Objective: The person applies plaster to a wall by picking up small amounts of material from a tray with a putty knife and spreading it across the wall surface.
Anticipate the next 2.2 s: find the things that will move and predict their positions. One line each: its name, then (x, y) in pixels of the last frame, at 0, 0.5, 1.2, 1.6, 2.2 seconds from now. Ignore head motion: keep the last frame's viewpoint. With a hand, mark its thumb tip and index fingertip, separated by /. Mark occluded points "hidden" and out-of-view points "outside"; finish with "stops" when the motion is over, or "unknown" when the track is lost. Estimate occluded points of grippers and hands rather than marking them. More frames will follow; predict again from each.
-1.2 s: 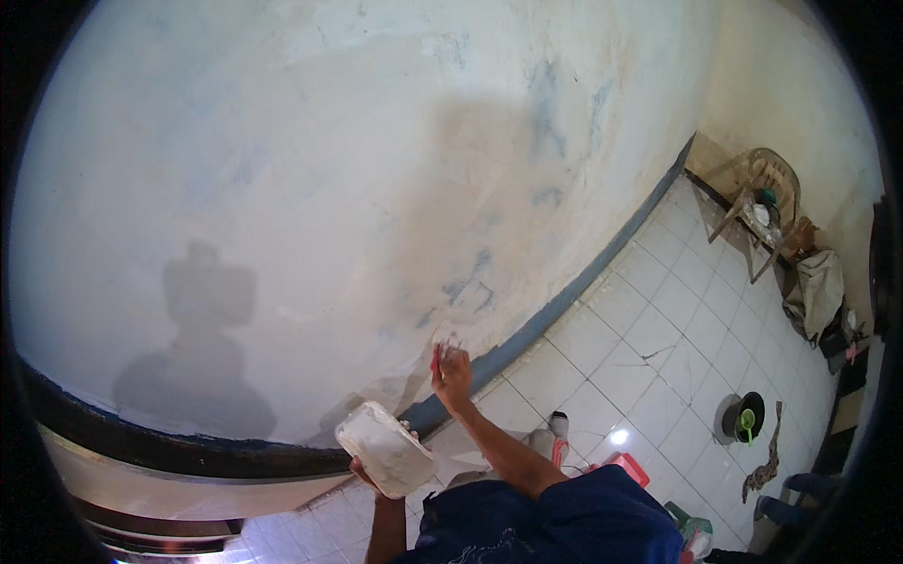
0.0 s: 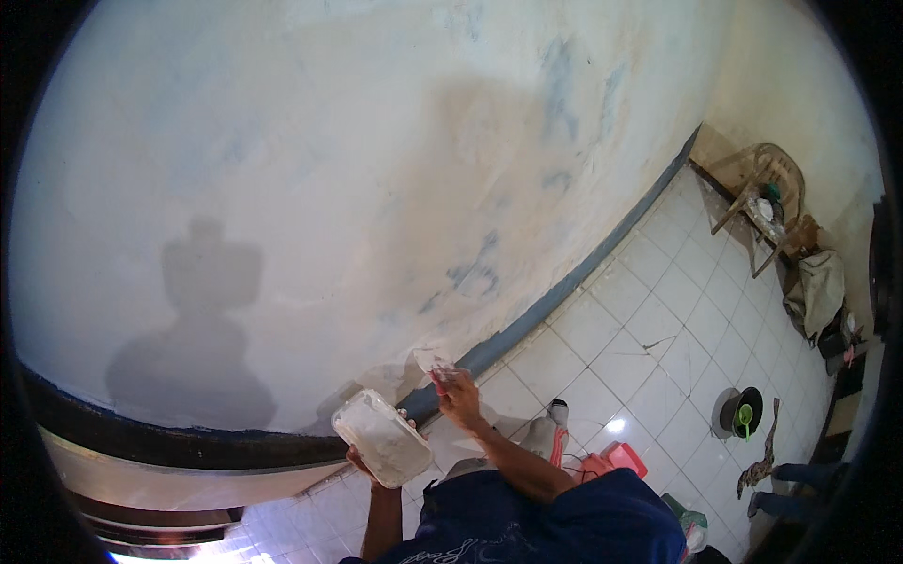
red-handled putty knife: (435, 368) (431, 357) (473, 354) (458, 343) (466, 319)
right hand: (444, 380)/(443, 371) (436, 374)/(431, 360) (476, 363)/(475, 355) (459, 365)/(455, 348) (473, 342)/(468, 325)

